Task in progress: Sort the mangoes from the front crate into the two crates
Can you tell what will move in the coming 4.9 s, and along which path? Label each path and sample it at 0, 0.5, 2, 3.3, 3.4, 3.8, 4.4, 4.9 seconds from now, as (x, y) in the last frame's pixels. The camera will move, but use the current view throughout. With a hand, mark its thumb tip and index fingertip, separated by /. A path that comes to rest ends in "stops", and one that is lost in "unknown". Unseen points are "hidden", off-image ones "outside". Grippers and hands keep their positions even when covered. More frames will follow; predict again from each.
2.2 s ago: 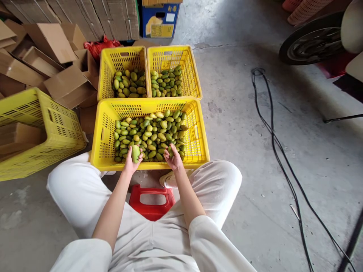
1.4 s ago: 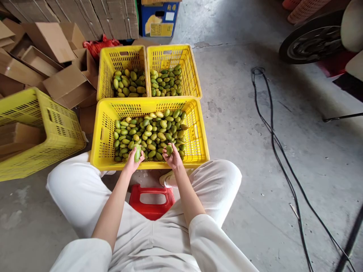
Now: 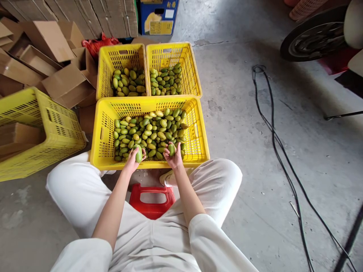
left hand: (140, 146)/(139, 149) (139, 143)/(143, 145) (135, 143)/(137, 148) (131, 142)/(137, 145) (133, 142)/(136, 147) (134, 144)/(137, 146) (135, 145)/(138, 147) (140, 147)/(138, 148)

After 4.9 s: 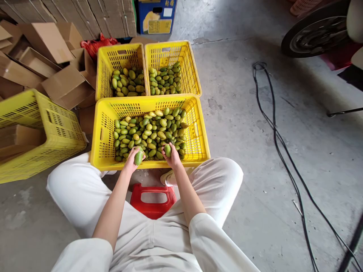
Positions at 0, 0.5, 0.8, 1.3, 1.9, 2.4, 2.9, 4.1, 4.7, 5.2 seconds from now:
large light-green mango: (138, 157) (137, 154) (138, 154) (138, 152) (138, 154) (137, 154) (141, 154) (138, 149) (134, 151) (137, 151)
left hand: (140, 147)/(137, 148) (137, 143)/(139, 147) (138, 145)/(137, 147) (137, 143)/(139, 145) (137, 146)/(141, 146) (139, 146)/(138, 148) (140, 145)/(142, 146) (134, 142)/(135, 146) (129, 143)/(135, 146) (136, 143)/(140, 143)

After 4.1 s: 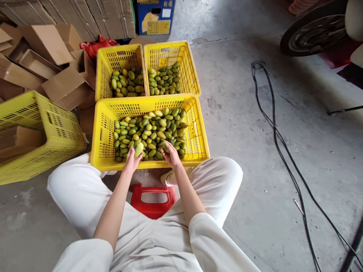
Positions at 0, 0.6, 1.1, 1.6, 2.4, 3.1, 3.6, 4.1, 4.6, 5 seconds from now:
large light-green mango: (138, 150) (134, 152) (137, 151) (137, 151) (139, 152) (136, 152) (140, 151) (141, 150) (143, 159) (138, 156)
left hand: (134, 142)/(135, 146) (129, 143)/(135, 146) (136, 144)/(140, 143) (135, 149)/(135, 147) (135, 144)/(136, 149) (133, 141)/(137, 145) (144, 149)/(139, 141) (146, 151)/(142, 145) (141, 148)/(140, 154) (135, 144)/(139, 149)

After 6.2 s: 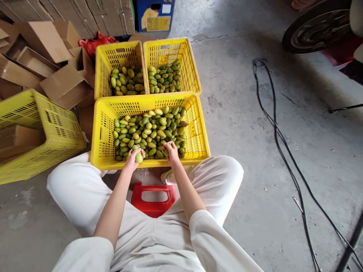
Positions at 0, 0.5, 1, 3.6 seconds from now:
left hand: (143, 148)/(139, 147) (135, 143)/(139, 146) (143, 146)/(136, 146) (95, 84)/(94, 78)
right hand: (163, 142)/(169, 145) (168, 140)/(168, 140) (164, 144)/(169, 142) (168, 154)/(167, 147)

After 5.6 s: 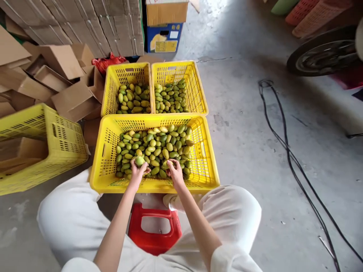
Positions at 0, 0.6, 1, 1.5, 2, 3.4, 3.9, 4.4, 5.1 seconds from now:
large light-green mango: (140, 161) (144, 177) (131, 181) (136, 176) (137, 175) (142, 179) (139, 168) (136, 177) (145, 175)
small green mango: (172, 165) (169, 175) (178, 176) (173, 180) (176, 180) (170, 181) (184, 176) (177, 178) (177, 176)
left hand: (147, 161)/(139, 160) (144, 178)/(139, 170) (125, 171)/(127, 175) (134, 171)/(136, 167) (130, 170)/(134, 164) (136, 173)/(141, 165) (139, 163)/(134, 158) (130, 167)/(134, 167) (143, 175)/(141, 168)
right hand: (167, 160)/(169, 162) (171, 174)/(171, 168) (184, 166)/(177, 173) (174, 177)/(173, 174) (181, 175)/(179, 175) (174, 178)/(171, 170) (192, 164)/(182, 170) (173, 175)/(178, 169) (180, 173)/(178, 172)

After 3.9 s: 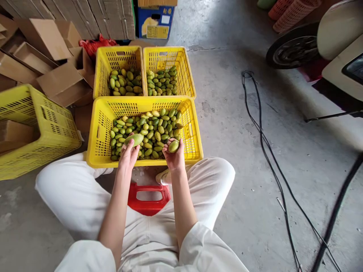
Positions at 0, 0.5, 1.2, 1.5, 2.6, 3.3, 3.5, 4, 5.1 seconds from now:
large light-green mango: (134, 141) (131, 149) (140, 146) (134, 150) (138, 150) (136, 151) stops
left hand: (134, 136)/(130, 132) (126, 140)/(130, 140) (138, 144)/(136, 141) (128, 140)/(134, 140) (131, 141)/(136, 143) (130, 138)/(137, 143) (137, 142)/(136, 146) (129, 139)/(138, 141) (129, 141)/(135, 144)
right hand: (180, 134)/(172, 141) (164, 143)/(169, 140) (170, 141)/(169, 142) (182, 138)/(172, 146) (167, 141)/(168, 140) (174, 138)/(170, 142) (168, 142)/(171, 143) (169, 141)/(167, 141) (175, 142)/(175, 142)

